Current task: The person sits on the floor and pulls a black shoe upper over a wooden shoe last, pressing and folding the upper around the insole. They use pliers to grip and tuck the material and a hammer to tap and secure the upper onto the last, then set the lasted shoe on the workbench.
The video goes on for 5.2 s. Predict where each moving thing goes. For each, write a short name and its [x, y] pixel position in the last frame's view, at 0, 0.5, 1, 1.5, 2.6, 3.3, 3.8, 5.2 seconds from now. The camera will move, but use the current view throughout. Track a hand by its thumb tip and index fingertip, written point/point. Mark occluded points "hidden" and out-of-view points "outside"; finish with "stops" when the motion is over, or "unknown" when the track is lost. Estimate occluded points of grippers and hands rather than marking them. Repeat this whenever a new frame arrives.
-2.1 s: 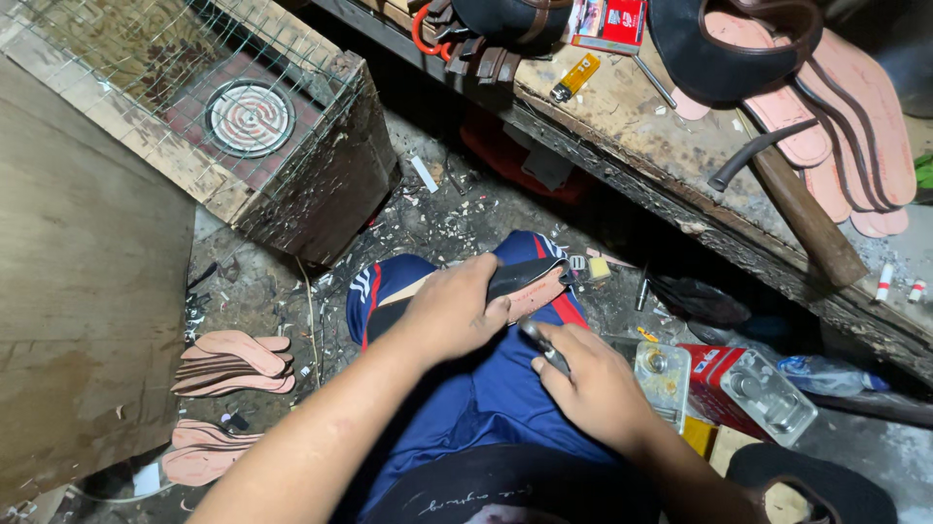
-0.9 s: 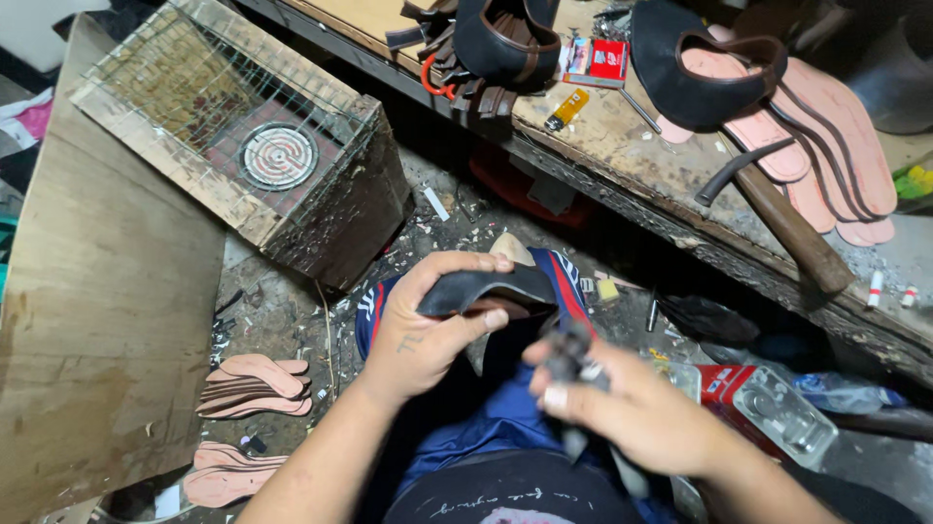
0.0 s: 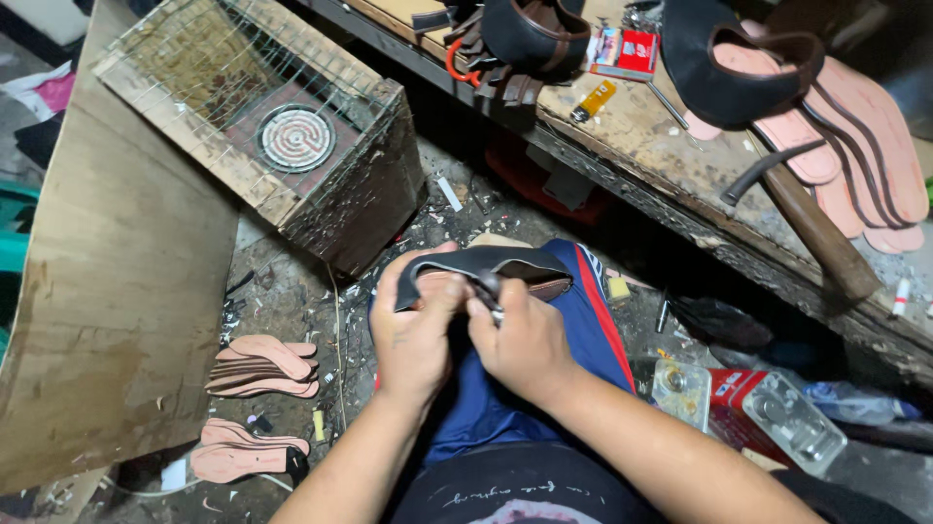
wooden shoe last with black upper and pink insole: [484, 271] [406, 312] [406, 336] [383, 335] [401, 308] [380, 315] [280, 360] [389, 327]
metal pliers with grey handles: [490, 297] [389, 368] [424, 406] [391, 380] [395, 376] [378, 362] [382, 423] [459, 380]
left hand: [453, 287]/[433, 258] [354, 369]/[369, 321] [371, 412]/[384, 364] [342, 389]/[346, 344] [361, 344]/[363, 307] [338, 378]/[336, 328] [284, 379]/[269, 324] [369, 319]/[361, 283]
right hand: [472, 306]/[497, 291] [393, 401]/[395, 381] [424, 432]/[424, 393] [386, 395]/[399, 376] [394, 396]/[409, 376] [381, 378]/[389, 361] [373, 453]/[341, 391] [453, 389]/[431, 363]

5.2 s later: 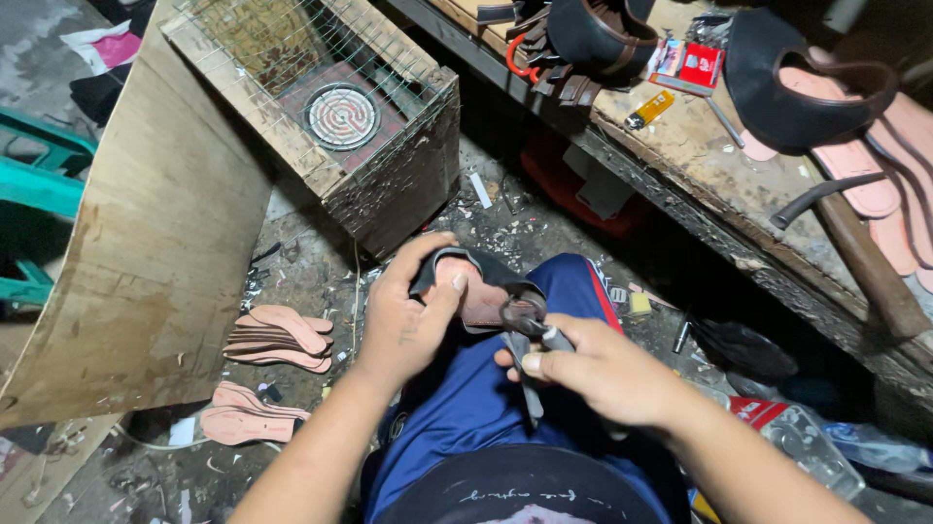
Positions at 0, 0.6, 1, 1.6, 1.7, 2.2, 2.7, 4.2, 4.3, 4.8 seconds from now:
wooden shoe last with black upper and pink insole: [478, 288] [502, 297] [471, 279] [551, 288] [576, 287] [575, 261] [588, 268] [570, 259] [569, 261] [587, 295]
metal pliers with grey handles: [536, 351] [535, 369] [487, 318] [597, 322] [621, 332] [603, 292] [599, 302] [588, 299] [587, 306] [593, 345]
left hand: [461, 278]/[455, 242] [485, 321]/[487, 294] [456, 283]/[445, 261] [561, 318]/[547, 260] [585, 322]/[576, 262] [575, 287]/[576, 228] [583, 272]/[586, 238] [563, 278]/[586, 241] [565, 279]/[588, 247] [581, 309]/[602, 279]
right hand: [533, 358]/[507, 332] [529, 357]/[495, 350] [467, 327]/[468, 308] [586, 345]/[595, 289] [616, 354]/[620, 296] [586, 303]/[602, 283] [586, 315]/[605, 287] [576, 305]/[592, 286] [586, 324]/[599, 298] [580, 379]/[595, 347]

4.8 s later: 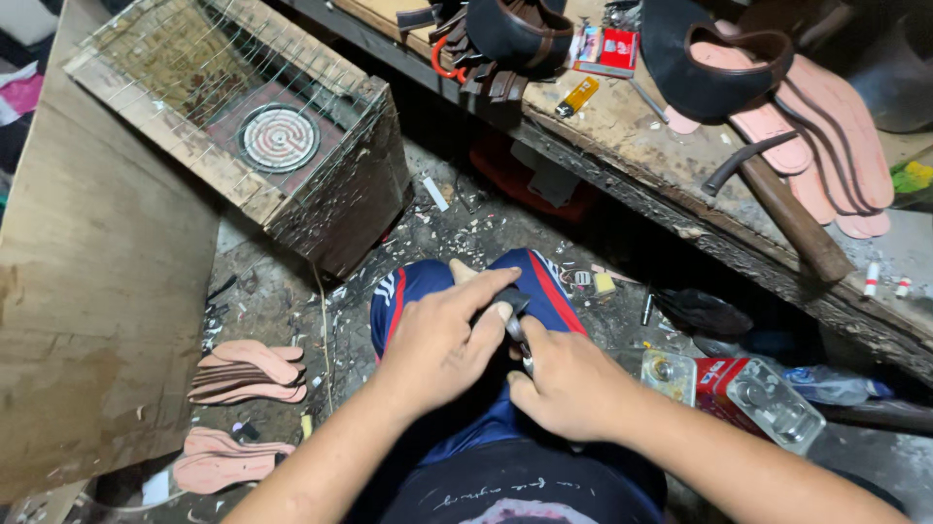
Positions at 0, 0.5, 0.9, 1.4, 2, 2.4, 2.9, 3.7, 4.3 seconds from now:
wooden shoe last with black upper and pink insole: [500, 295] [500, 302] [478, 270] [462, 296] [472, 292] [443, 291] [426, 306] [439, 297] [431, 305]
metal pliers with grey handles: [520, 342] [537, 337] [503, 298] [486, 350] [506, 330] [473, 334] [453, 370] [466, 341] [450, 374]
left hand: [495, 311]/[512, 278] [508, 326]/[510, 286] [471, 280]/[479, 250] [457, 307]/[468, 283] [471, 312]/[474, 278] [433, 300]/[448, 269] [407, 316]/[416, 287] [424, 307]/[442, 272] [412, 319]/[417, 290]
right hand: [511, 378]/[523, 343] [541, 369]/[549, 337] [493, 308]/[507, 290] [484, 378]/[484, 349] [502, 347]/[519, 338] [475, 370]/[485, 336] [446, 381]/[422, 373] [465, 379]/[484, 349] [440, 386]/[423, 375]

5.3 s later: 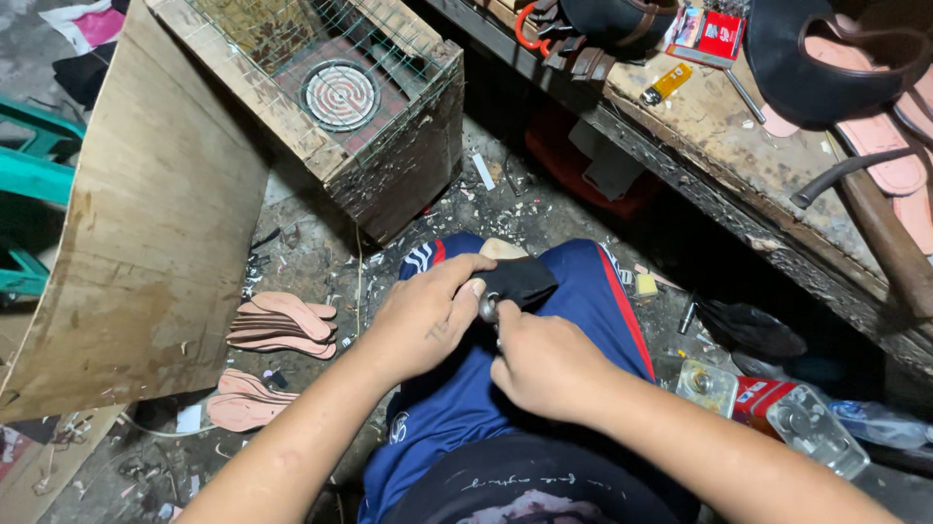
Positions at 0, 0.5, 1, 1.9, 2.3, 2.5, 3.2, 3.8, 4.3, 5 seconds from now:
wooden shoe last with black upper and pink insole: [509, 279] [516, 278] [497, 274] [496, 274] [499, 281] [486, 272] [492, 272] [492, 279] [489, 274] [487, 273]
metal pliers with grey handles: [494, 320] [523, 350] [480, 321] [495, 345] [509, 351] [486, 323] [492, 334] [488, 352] [480, 332] [482, 331]
left hand: [478, 287]/[488, 263] [485, 307]/[484, 272] [465, 297]/[475, 269] [458, 287]/[463, 262] [470, 319]/[475, 280] [456, 295]/[459, 265] [457, 302]/[470, 276] [457, 292]/[459, 267] [451, 294]/[453, 270] [454, 304]/[455, 276]
right hand: [502, 358]/[512, 331] [517, 367]/[503, 351] [488, 362]/[498, 334] [483, 358]/[471, 345] [498, 367]/[498, 363] [474, 326]/[482, 311] [490, 355]/[503, 344] [482, 364]/[466, 341] [475, 349]/[477, 344] [485, 351]/[500, 341]

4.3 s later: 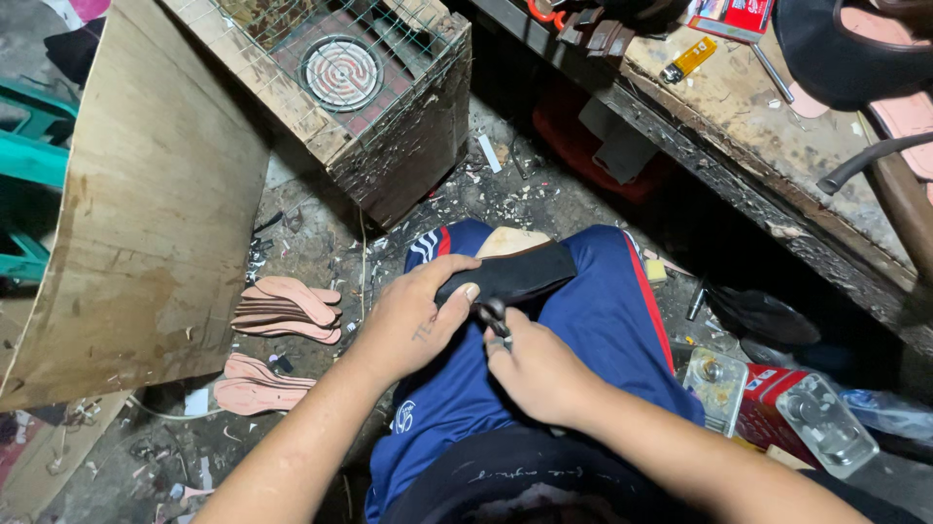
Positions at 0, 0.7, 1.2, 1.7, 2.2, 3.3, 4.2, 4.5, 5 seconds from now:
wooden shoe last with black upper and pink insole: [510, 269] [508, 268] [506, 267] [495, 263] [506, 266] [504, 298] [640, 248] [637, 246] [630, 245]
metal pliers with grey handles: [497, 327] [500, 329] [490, 321] [478, 313] [497, 358] [605, 398] [624, 402] stops
hammer with wooden handle: [902, 207] [902, 207] [902, 207] [902, 207] [902, 207] [902, 207] [801, 258] [808, 222] outside
left hand: [470, 291]/[471, 265] [473, 301]/[473, 271] [464, 289]/[460, 262] [459, 289]/[448, 265] [463, 294]/[454, 266] [489, 283]/[478, 250] [675, 191]/[685, 183] [666, 185]/[676, 188] [662, 187]/[665, 193]
right hand: [493, 349]/[495, 343] [505, 351]/[519, 339] [499, 344]/[501, 318] [490, 337]/[494, 317] [478, 336]/[459, 332] [626, 406]/[621, 368] [765, 301]/[754, 297] [752, 266]/[746, 234] [834, 225]/[809, 219]

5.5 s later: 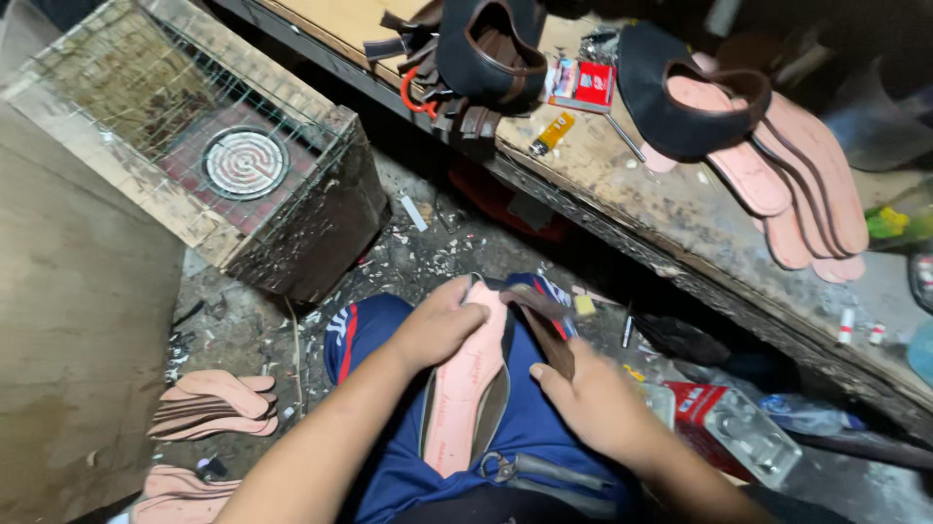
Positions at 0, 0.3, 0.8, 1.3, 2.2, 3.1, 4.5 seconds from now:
wooden shoe last with black upper and pink insole: [466, 376] [459, 386] [412, 389] [280, 442] [453, 351] [520, 349] [517, 355]
metal pliers with grey handles: [536, 475] [536, 475] [536, 475] [536, 475] [536, 475] [536, 475] [600, 366]
hammer with wooden handle: [550, 339] [537, 344] [589, 409] [442, 426] [723, 267] [760, 282] [760, 282]
left hand: [482, 313]/[496, 307] [473, 317]/[484, 306] [407, 328]/[425, 296] [267, 458]/[288, 383] [457, 350]/[463, 302] [552, 370]/[562, 321] [573, 372]/[575, 326]
right hand: [536, 363]/[562, 347] [528, 377]/[551, 369] [560, 425]/[569, 390] [455, 461]/[465, 380] [708, 303]/[736, 264] [592, 338]/[597, 331] [623, 396]/[639, 351]

